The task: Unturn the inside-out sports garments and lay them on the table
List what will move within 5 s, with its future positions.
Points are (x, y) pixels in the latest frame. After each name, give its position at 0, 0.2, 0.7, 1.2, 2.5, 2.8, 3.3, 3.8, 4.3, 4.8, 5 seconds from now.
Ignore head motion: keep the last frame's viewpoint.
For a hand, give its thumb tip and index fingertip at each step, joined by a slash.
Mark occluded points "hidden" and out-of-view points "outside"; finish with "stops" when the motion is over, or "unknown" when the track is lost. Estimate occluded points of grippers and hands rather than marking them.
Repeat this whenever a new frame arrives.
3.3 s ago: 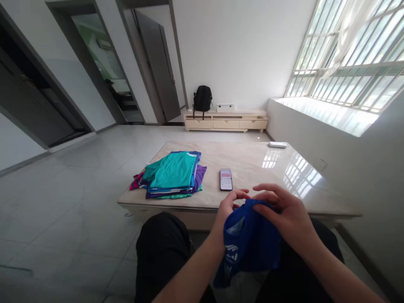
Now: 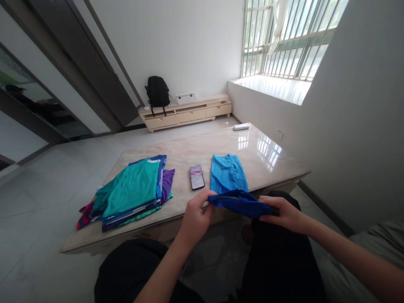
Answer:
blue sports shirt: (232, 189) (233, 193) (233, 201) (243, 197) (232, 191) (231, 195) (221, 204) (232, 242) (243, 125) (247, 155) (243, 155)
left hand: (215, 201)/(220, 199) (209, 200)/(213, 199) (204, 233)/(212, 227) (212, 186)/(216, 187) (219, 214)/(217, 213) (214, 211)/(216, 214) (203, 203)/(205, 204) (211, 212)/(214, 202) (222, 116)/(225, 113) (244, 219)/(245, 219) (222, 218)/(225, 218)
right hand: (260, 219)/(260, 215) (256, 222)/(258, 220) (268, 226)/(262, 220) (258, 191)/(255, 187) (244, 204)/(244, 205) (241, 209)/(244, 208) (231, 217)/(232, 215) (257, 217)/(266, 199) (266, 106)/(264, 103) (262, 158)/(265, 155) (241, 156)/(243, 151)

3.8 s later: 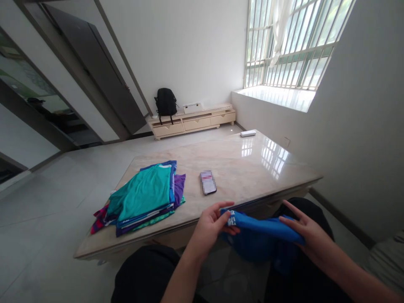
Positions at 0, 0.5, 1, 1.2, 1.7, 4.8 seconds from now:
blue sports shirt: (262, 237) (257, 130) (258, 161) (255, 161) (259, 161) (253, 159)
teal green sports shirt: (144, 194) (144, 194) (144, 194) (144, 194) (144, 194) (209, 223)
left hand: (234, 211)/(234, 203) (240, 120)/(241, 117) (261, 223)/(262, 223) (238, 221)/(240, 222) (199, 196)/(202, 196) (199, 204)/(198, 206)
right hand: (278, 218)/(284, 202) (279, 111)/(276, 108) (273, 162)/(275, 160) (251, 161)/(252, 155) (244, 168)/(245, 161) (217, 207)/(215, 209)

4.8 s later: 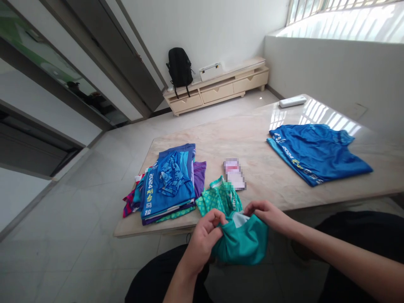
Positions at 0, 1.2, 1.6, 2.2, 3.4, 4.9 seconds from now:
teal green sports shirt: (237, 229) (246, 245) (257, 254) (241, 222) (249, 234) (246, 222)
left hand: (227, 226)/(224, 226) (269, 298)/(266, 276) (231, 224)/(228, 219) (219, 213)/(221, 202) (229, 219)/(230, 228) (231, 203)/(236, 208)

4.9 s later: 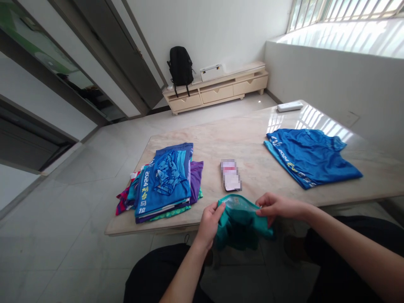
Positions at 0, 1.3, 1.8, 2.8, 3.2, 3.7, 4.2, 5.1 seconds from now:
teal green sports shirt: (241, 223) (245, 226) (246, 226) (245, 249) (260, 302) outside outside outside
left hand: (227, 203)/(231, 209) (238, 214)/(238, 214) (246, 220)/(242, 217) (226, 234)/(231, 229) (201, 238)/(206, 224) outside/(209, 254) outside outside
right hand: (256, 215)/(259, 219) (243, 209)/(242, 210) (243, 211)/(244, 212) (245, 230)/(242, 227) (273, 266)/(254, 253) outside outside outside

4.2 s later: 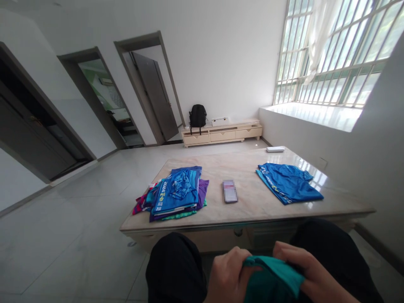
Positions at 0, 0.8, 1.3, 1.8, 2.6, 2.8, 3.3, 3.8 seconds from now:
teal green sports shirt: (270, 280) (256, 254) (273, 233) (304, 105) (301, 190) (294, 176) (279, 185) (279, 184)
left hand: (257, 267)/(254, 267) (256, 258)/(250, 242) unknown
right hand: (276, 272)/(287, 282) (259, 248)/(248, 247) (298, 220)/(284, 215) unknown

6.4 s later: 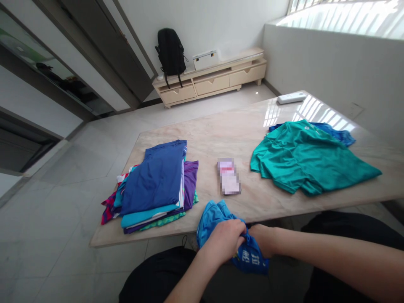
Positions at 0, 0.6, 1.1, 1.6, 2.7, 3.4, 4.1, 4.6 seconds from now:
blue sports shirt: (230, 238) (247, 262) (288, 276) (248, 265) (251, 264) (249, 252) (245, 270) (270, 270)
left hand: (245, 240)/(245, 238) (235, 257)/(238, 257) (278, 290)/(266, 229) (244, 254)/(233, 245) (225, 273)/(216, 264) (226, 243)/(225, 237) unknown
right hand: (259, 255)/(252, 253) (254, 252)/(252, 254) (265, 264)/(255, 239) (248, 252)/(269, 256) (262, 227)/(277, 231) (269, 212)/(269, 210) (278, 267)/(270, 246) (318, 242)/(335, 249)

